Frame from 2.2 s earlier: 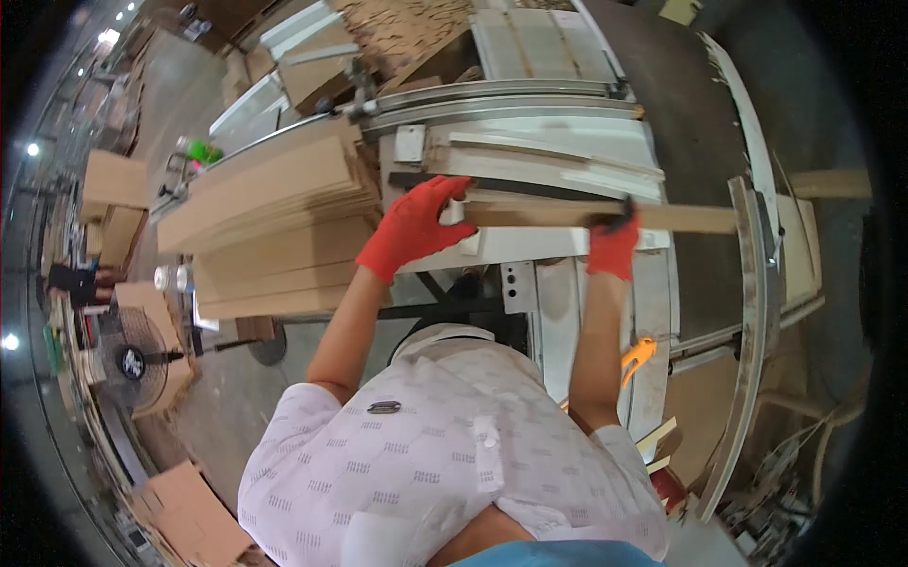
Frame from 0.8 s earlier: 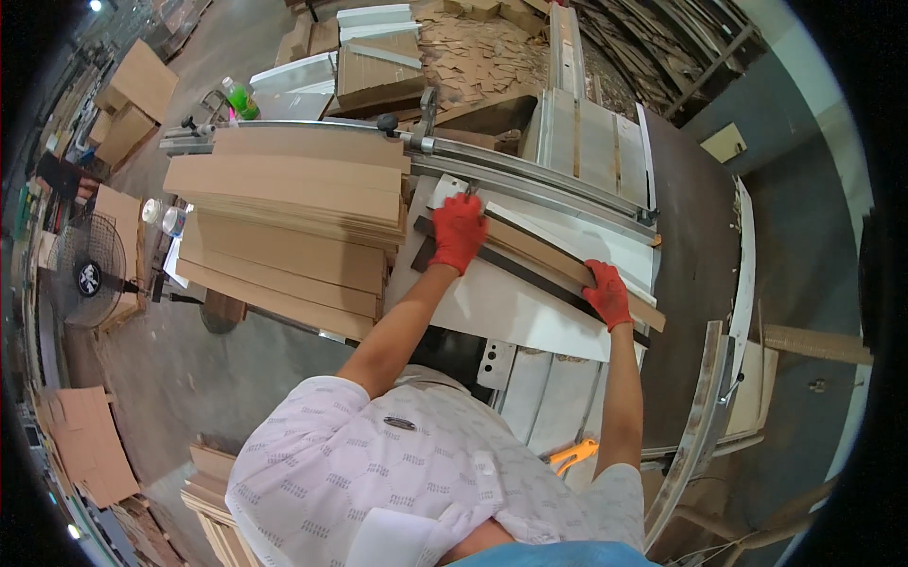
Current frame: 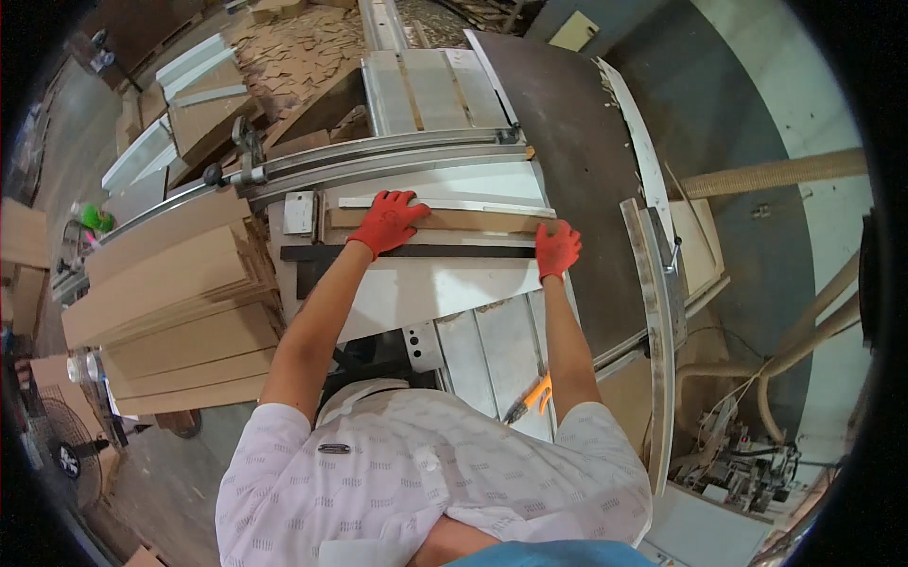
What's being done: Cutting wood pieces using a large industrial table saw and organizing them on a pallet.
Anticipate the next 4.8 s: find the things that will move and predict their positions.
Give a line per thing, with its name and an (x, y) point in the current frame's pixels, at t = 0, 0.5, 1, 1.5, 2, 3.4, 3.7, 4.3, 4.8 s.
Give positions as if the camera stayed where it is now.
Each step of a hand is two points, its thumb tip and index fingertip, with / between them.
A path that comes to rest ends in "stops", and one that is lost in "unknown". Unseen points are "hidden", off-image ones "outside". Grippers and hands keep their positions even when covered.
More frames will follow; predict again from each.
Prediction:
bundle of brown MDF strips: (443, 220) (463, 218) (464, 221) (455, 222) (458, 221) (462, 218) (450, 214) (462, 208) (459, 207)
orange air blow gun: (538, 393) (538, 393) (538, 393) (538, 393) (538, 393) (538, 393) (538, 393) (582, 389) (588, 373)
sliding saw table with white jig: (433, 283) (433, 283) (433, 283) (438, 285) (445, 284) (446, 281) (439, 276) (448, 266) (447, 264)
left hand: (413, 231)/(429, 212) (434, 233)/(445, 210) (460, 236)/(467, 217) (452, 238)/(454, 219) (450, 235)/(457, 205) (452, 231)/(453, 195) (448, 228)/(449, 194) (451, 220)/(448, 188) (452, 222)/(448, 189)
right hand: (539, 227)/(557, 225) (562, 229)/(566, 237) (566, 236)/(568, 239) (477, 230)/(486, 197) (471, 236)/(484, 205) (476, 231)/(489, 202) (521, 330)/(558, 327) (581, 378)/(573, 373) (586, 364)/(570, 366)

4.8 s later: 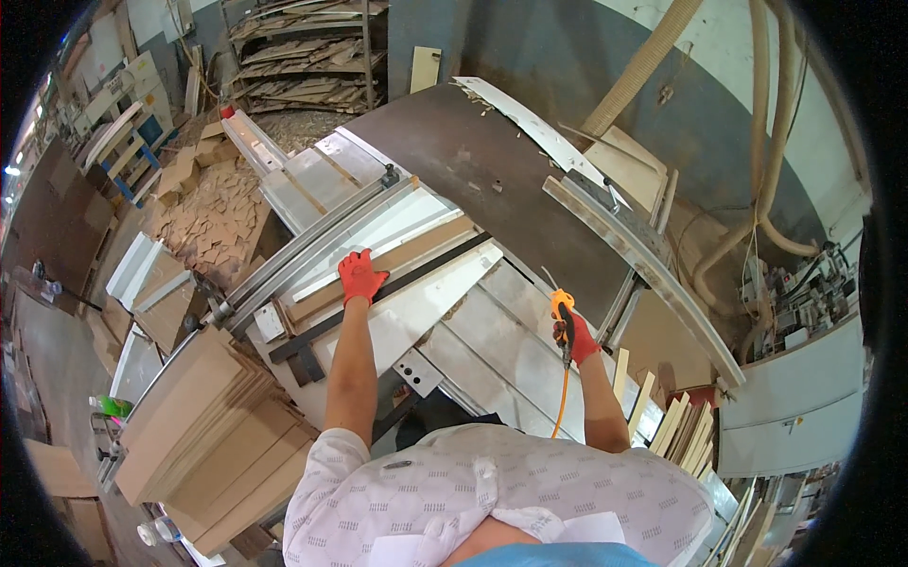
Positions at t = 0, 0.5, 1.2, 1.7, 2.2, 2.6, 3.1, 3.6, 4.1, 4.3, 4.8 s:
bundle of brown MDF strips: (387, 261) (386, 264) (385, 269) (378, 275) (378, 275) (369, 296) (328, 380) (254, 440) (237, 432) stops
orange air blow gun: (562, 306) (585, 324) (519, 359) (544, 341) (555, 348) stops
sliding saw table with white jig: (410, 312) (409, 315) (396, 325) (407, 331) stops
left hand: (387, 275)/(369, 253) (388, 275)/(370, 253) (391, 278)/(373, 257) (307, 319)/(296, 280) (295, 333)/(290, 288) (303, 349)/(291, 335) (270, 443)/(245, 437) (184, 516)/(189, 516) (172, 497)/(174, 497) stops
right hand: (564, 305)/(554, 318) (587, 320)/(574, 329) (528, 364)/(526, 374) (537, 341)/(554, 321) (419, 299)/(419, 291) (410, 264)/(404, 271) (394, 339)/(382, 335) (292, 402)/(290, 405) (249, 416)/(258, 430) (254, 413)/(261, 433) (251, 420)/(256, 442)

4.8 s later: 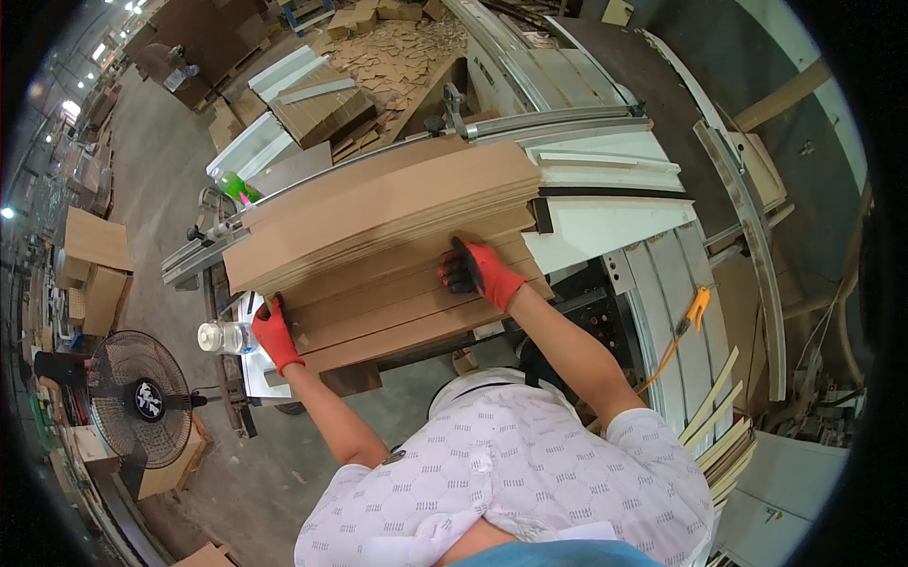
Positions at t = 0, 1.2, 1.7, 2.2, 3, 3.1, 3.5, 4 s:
bundle of brown MDF strips: hidden hidden (677, 402) (682, 406) (676, 408) (675, 411) (679, 405) (701, 403)
pale wood strip: hidden (705, 411) (703, 460) (693, 468) (699, 483) (699, 483) (699, 471) hidden
pale wood strip: hidden (695, 428) (697, 463) (692, 474) hidden hidden hidden hidden
left hand: (276, 297)/(276, 301) (658, 402)/(665, 396) (668, 413)/(660, 414) (671, 410)/(666, 423) (667, 418)/(657, 432) (666, 420)/(655, 433) (671, 414)/(659, 424) (669, 429)/(669, 420)
right hand: (458, 236)/(447, 261) (636, 459)/(648, 460) (639, 482)/(659, 490) (641, 500)/(650, 502) (650, 464)/(640, 469) (649, 486)/(650, 492) (646, 496)/(652, 493) (654, 448)/(663, 446)

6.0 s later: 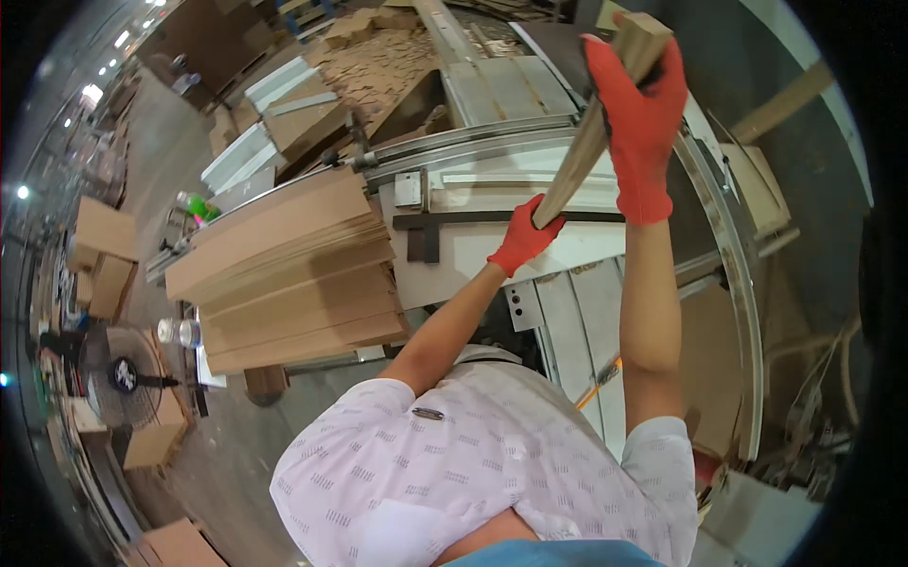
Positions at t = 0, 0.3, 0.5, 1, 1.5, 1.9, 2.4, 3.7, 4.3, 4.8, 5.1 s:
bundle of brown MDF strips: (589, 139) (582, 145) (561, 115) (560, 116) (556, 112) (551, 114) (600, 181) (534, 192) (530, 198) (527, 200) (539, 198)
small brown and white spacer block: (424, 190) (424, 190) (424, 190) (425, 183) (426, 178) (477, 248) (470, 254) stops
left hand: (562, 217)/(553, 205) (556, 222)/(548, 211) (545, 221)/(538, 202) (442, 188)/(432, 183) (445, 178)/(439, 175) (495, 255)/(491, 248) (546, 210)/(543, 179) (487, 207)/(501, 184) (513, 207)/(524, 189) (528, 209)/(529, 188) (528, 208)/(536, 189)
right hand: (598, 39)/(625, 16) (594, 62)/(612, 43) (535, 128)/(561, 104) (538, 112)/(556, 94) (533, 103)/(547, 84) (534, 101)/(548, 82) (665, 143)/(674, 149) (591, 194)/(592, 204) (632, 191)/(633, 203) (626, 200)/(633, 210) (624, 203)/(632, 211)

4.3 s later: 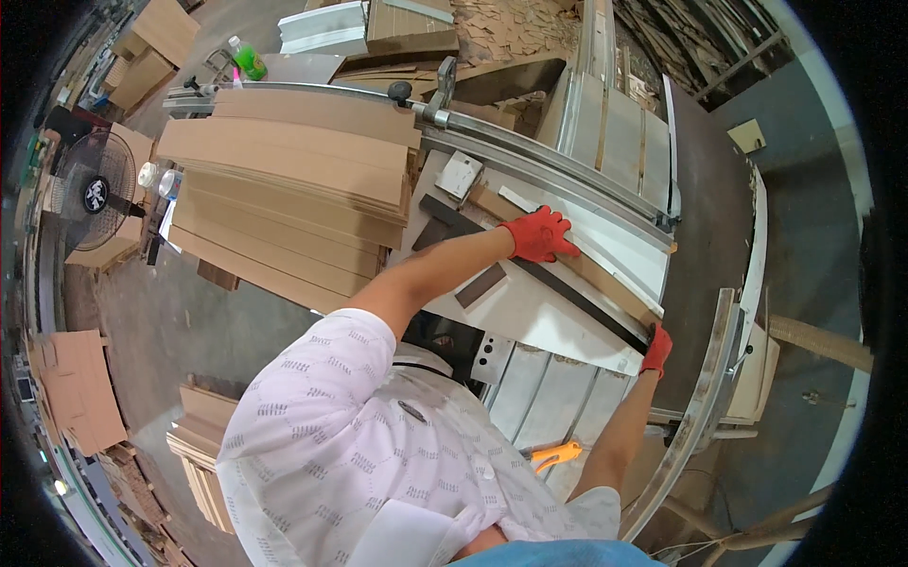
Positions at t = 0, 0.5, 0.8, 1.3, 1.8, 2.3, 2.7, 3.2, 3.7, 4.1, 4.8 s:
left hand: (554, 263)/(577, 254) (566, 277)/(582, 258) (566, 274)/(586, 263) (567, 271)/(583, 263) (558, 267)/(583, 240) (543, 255)/(560, 223) (546, 254)/(562, 221) (546, 256)/(563, 223) (546, 255)/(563, 222) (546, 254)/(562, 221) (553, 259)/(567, 230)
right hand: (660, 322)/(653, 329) (649, 324)/(648, 335) (646, 328)/(646, 338) (588, 288)/(610, 267) (587, 286)/(609, 268) (585, 288)/(608, 267) (586, 285)/(609, 266) (586, 287)/(609, 266) (586, 285)/(610, 263) (585, 285)/(609, 264) (592, 285)/(617, 264)

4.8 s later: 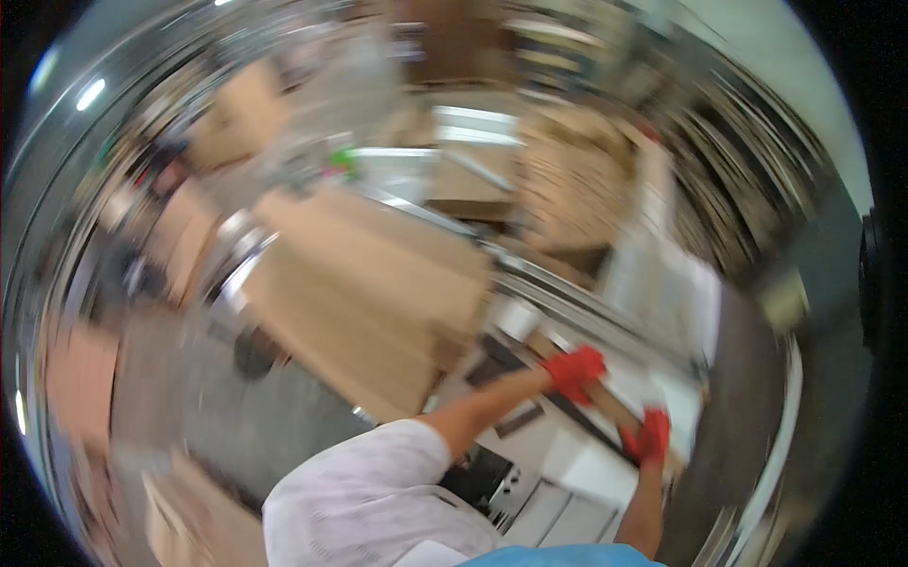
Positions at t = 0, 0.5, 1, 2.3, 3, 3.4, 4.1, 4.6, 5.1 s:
bundle of brown MDF strips: (603, 400) (609, 388) (629, 389) (620, 406) (606, 398) (611, 403) (670, 505) (677, 548) (625, 431)
small brown and white spacer block: (519, 420) (519, 420) (519, 420) (519, 420) (519, 420) (519, 420) (531, 413) (547, 402) (532, 322)
sliding saw table with white jig: (560, 447) (571, 433) (593, 440) (574, 445) (552, 442) stops
left hand: (587, 404)/(602, 376) (595, 404)/(606, 371) (607, 400)/(618, 364) (599, 412)/(608, 383) (550, 349)/(566, 329) (523, 342)/(559, 322) (520, 430)/(525, 399) (544, 398)/(546, 398) (536, 335)/(529, 329)
right hand: (621, 429)/(646, 407) (626, 424)/(653, 410) (634, 420)/(661, 406) (631, 430)/(657, 416) (615, 420)/(644, 398) (616, 404)/(651, 405) (691, 506)/(690, 497) (649, 550)/(664, 545) (631, 461)/(642, 436)

